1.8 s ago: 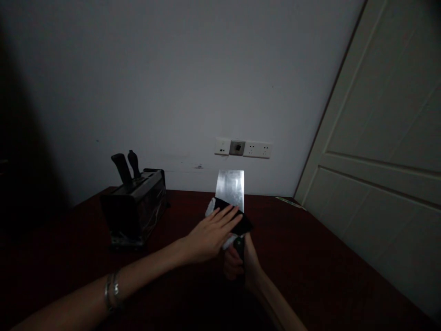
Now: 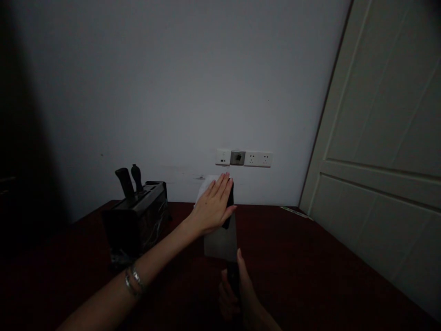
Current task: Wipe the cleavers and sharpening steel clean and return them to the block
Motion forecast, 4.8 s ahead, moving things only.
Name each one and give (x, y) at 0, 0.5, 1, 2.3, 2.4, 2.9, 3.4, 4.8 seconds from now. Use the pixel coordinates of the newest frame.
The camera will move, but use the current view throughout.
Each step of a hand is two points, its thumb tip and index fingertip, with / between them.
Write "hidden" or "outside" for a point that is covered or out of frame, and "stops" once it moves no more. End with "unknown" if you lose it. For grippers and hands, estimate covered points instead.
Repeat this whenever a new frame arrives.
steel cleaver with black handle: (223, 235) (231, 232) (226, 235) (229, 234) (231, 232) (226, 232) stops
black and white cloth: (215, 198) (221, 208) (215, 199) (217, 204) (218, 213) (219, 215) (214, 204) (222, 217)
left hand: (236, 210)/(235, 184) (239, 219)/(240, 192) (239, 213)/(237, 187) (236, 215)/(233, 191) (238, 222)/(237, 197) (242, 224)/(240, 200) (236, 216)/(234, 194) (245, 232)/(245, 207)

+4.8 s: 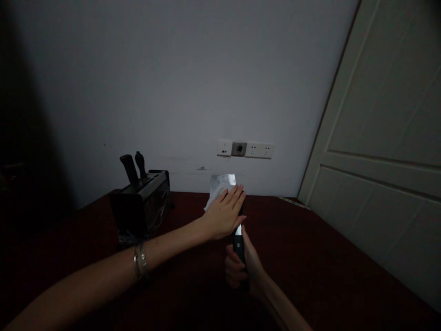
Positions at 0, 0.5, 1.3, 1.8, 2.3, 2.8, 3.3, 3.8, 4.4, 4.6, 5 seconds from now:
steel cleaver with black handle: (228, 218) (229, 214) (228, 210) (229, 209) (228, 212) (229, 211) (229, 209) (235, 205) (234, 199) (238, 198) (235, 201)
black and white cloth: (223, 201) (230, 204) (226, 209) (226, 208) (227, 210) (227, 210) (221, 186) (192, 186) (226, 200) (226, 205) (226, 212)
left hand: (245, 215)/(245, 192) (237, 213)/(239, 200) (224, 235)/(242, 229) (226, 238)/(240, 230) (226, 240)/(241, 231) (225, 236)/(240, 231) (219, 192)/(228, 188) (190, 177)/(186, 167) (219, 212)/(232, 204) (222, 220)/(234, 214) (222, 228)/(235, 224)
right hand: (241, 229)/(238, 261) (242, 227)/(241, 258) (244, 226)/(246, 256) (246, 224)/(246, 256) (244, 227)/(243, 257) (245, 226)/(246, 256) (243, 223)/(236, 246) (236, 228)/(235, 241) (232, 234)/(235, 241) (231, 234)/(235, 239) (228, 235)/(232, 241)

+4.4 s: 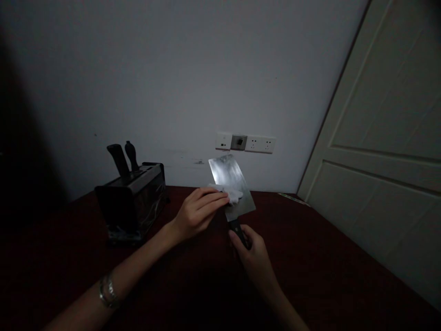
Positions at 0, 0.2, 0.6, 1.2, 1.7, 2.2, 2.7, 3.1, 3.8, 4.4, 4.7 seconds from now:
steel cleaver with black handle: (233, 194) (237, 193) (234, 197) (233, 197) (234, 198) (234, 199) (235, 200) (238, 203) (228, 208) (191, 206) (166, 168)
black and white cloth: (224, 196) (223, 201) (223, 208) (219, 210) (218, 210) (221, 209) (216, 209) (208, 236) (196, 241) stops
left hand: (216, 208)/(230, 200) (219, 217)/(232, 211) (218, 225)/(233, 222) (212, 226)/(231, 223) (214, 228)/(231, 223) (218, 227)/(233, 224) (213, 229)/(227, 226) (202, 238)/(217, 236) (185, 259)/(207, 236) (181, 245)/(206, 229) (160, 180)/(180, 162)
right hand: (229, 232)/(232, 239) (228, 232)/(232, 238) (226, 233)/(230, 239) (225, 234)/(228, 239) (225, 233)/(228, 240) (225, 234)/(227, 241) (224, 235)/(226, 242) (224, 232)/(227, 238) (218, 217)/(212, 226) (194, 190)/(179, 205) (206, 177)/(157, 212)

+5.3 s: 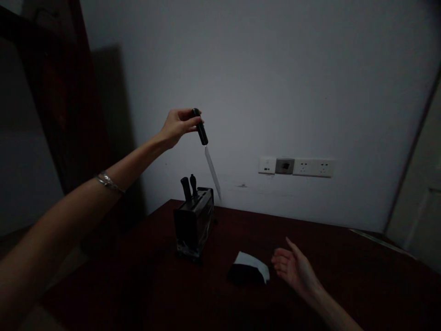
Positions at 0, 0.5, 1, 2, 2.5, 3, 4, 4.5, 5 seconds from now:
steel cleaver with black handle: (209, 161) (196, 165) (194, 171) (195, 173) (195, 174) (196, 177) (197, 184) (198, 181) (198, 188)
left hand: (201, 120)/(203, 115) (198, 126)/(200, 124) (198, 135)/(201, 133) (198, 138)/(202, 134) (200, 139)/(203, 135) (200, 145)/(203, 140) (198, 165)/(202, 162) (196, 176)/(201, 170) (196, 185)/(200, 179)
right hand: (281, 241)/(275, 254) (277, 252)/(276, 263) (283, 258)/(281, 269) (283, 261)/(281, 270) (283, 261)/(281, 271) (285, 261)/(281, 270) stops

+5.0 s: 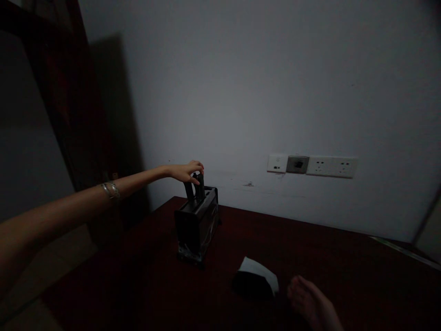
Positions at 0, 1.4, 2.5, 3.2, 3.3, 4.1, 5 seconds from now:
sharpening steel with black handle: (195, 181) (195, 181) (196, 174) (194, 165) (194, 160) (217, 130) (297, 231)
left hand: (198, 184)/(202, 177) (192, 180)/(204, 179) (193, 177)/(199, 177) (191, 147)/(198, 148) (191, 140)/(197, 142) (216, 94)/(221, 94) (267, 209)/(273, 202)
right hand: (299, 278)/(293, 284) (298, 279)/(294, 287) (299, 281)/(295, 289) (299, 282)/(295, 289) (299, 283)/(295, 290) (293, 268)/(291, 276) (292, 225)/(267, 221)

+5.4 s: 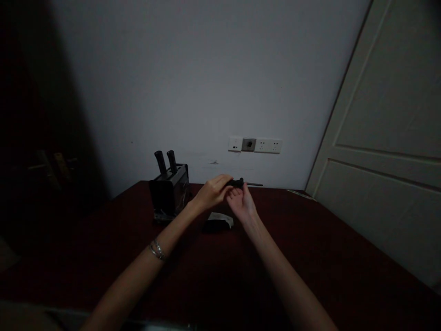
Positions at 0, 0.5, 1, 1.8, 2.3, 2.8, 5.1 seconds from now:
black and white cloth: (218, 222) (218, 222) (223, 226) (222, 214) (234, 218) (236, 221) hidden
sharpening steel with black handle: (243, 184) (249, 192) (246, 217) (239, 221) stops
left hand: (231, 188)/(237, 181) (238, 227)/(244, 213) (227, 232)/(232, 232) (222, 218)/(222, 219) (227, 210)/(233, 218) (229, 212)/(233, 223) unknown
right hand: (244, 182)/(237, 182) (249, 192)/(244, 197) (244, 217)/(243, 226) (240, 221)/(237, 232) (240, 221)/(235, 232) (239, 221)/(232, 231) (239, 221)/(236, 234)

